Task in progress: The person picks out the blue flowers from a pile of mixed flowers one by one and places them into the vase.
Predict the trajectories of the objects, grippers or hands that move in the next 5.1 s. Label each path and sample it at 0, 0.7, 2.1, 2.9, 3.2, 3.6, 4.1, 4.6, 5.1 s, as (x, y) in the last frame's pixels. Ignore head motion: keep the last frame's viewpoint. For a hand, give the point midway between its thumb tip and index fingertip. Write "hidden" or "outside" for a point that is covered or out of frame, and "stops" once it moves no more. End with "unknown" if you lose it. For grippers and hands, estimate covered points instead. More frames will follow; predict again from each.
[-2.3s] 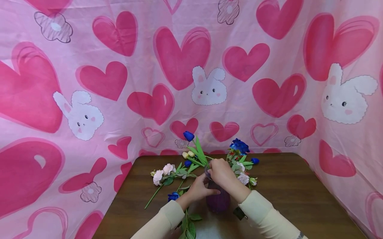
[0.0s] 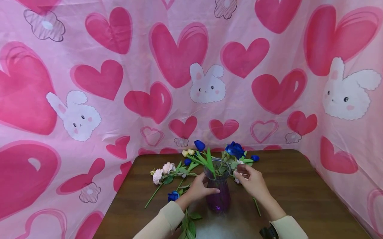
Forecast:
long-stemmed blue rose: (179, 192) (179, 192) (179, 192) (175, 192) (175, 192) (176, 192) (173, 193) (168, 192) (158, 196)
left hand: (218, 180) (218, 181) (205, 176) (204, 181) (204, 182) (205, 181) (201, 183) (189, 189) (179, 193)
right hand: (236, 171) (221, 179) stops

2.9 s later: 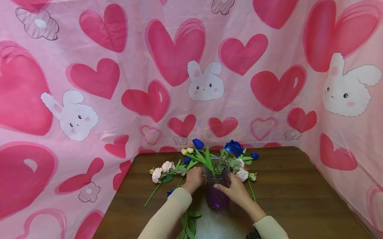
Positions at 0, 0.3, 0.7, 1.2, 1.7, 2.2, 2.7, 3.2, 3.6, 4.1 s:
long-stemmed blue rose: (174, 191) (173, 192) (174, 192) (172, 192) (167, 191) (157, 196) stops
left hand: (203, 180) (204, 180) (204, 180) (200, 182) (189, 188) (178, 191) (174, 193) (180, 190) stops

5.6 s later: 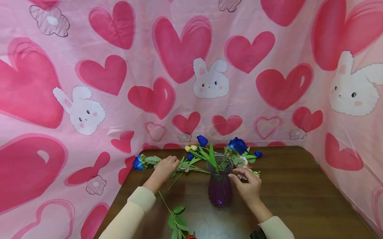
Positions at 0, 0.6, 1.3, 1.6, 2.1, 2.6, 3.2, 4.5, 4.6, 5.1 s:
long-stemmed blue rose: (157, 163) (165, 153) (183, 147) (188, 146) (190, 145) (190, 143) (203, 129) (194, 131) (193, 132) (182, 143)
left hand: (175, 165) (179, 160) (197, 166) (202, 168) (204, 170) (202, 168) (203, 171) (222, 176) stops
right hand: (232, 174) (220, 175) (206, 174) (207, 178) (208, 181) (209, 180) (218, 164) (212, 158) (211, 160) (208, 166)

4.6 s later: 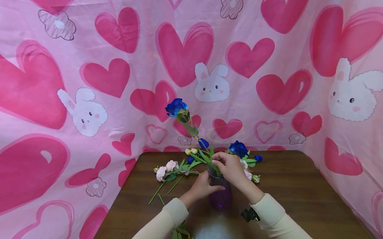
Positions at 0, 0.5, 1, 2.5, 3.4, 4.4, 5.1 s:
long-stemmed blue rose: (194, 134) (183, 145) (182, 148) (188, 147) (188, 148) (193, 142) (193, 142)
right hand: (212, 162) (208, 169) (208, 170) (210, 172) (208, 172) (230, 146) (253, 143)

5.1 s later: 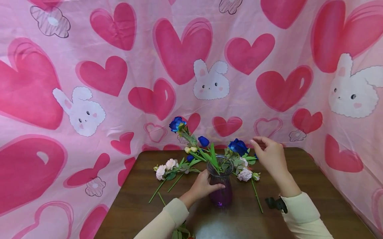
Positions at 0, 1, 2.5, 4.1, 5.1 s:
right hand: (253, 141) (236, 169) (251, 171) unknown

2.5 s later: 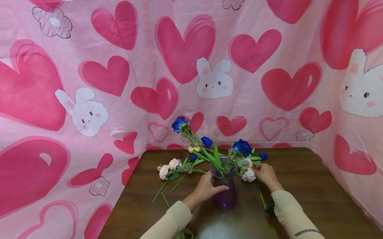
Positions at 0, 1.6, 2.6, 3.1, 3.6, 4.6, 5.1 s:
pale pink flower sprig: (247, 173) (247, 173) hidden hidden (256, 173) (278, 171) (289, 175)

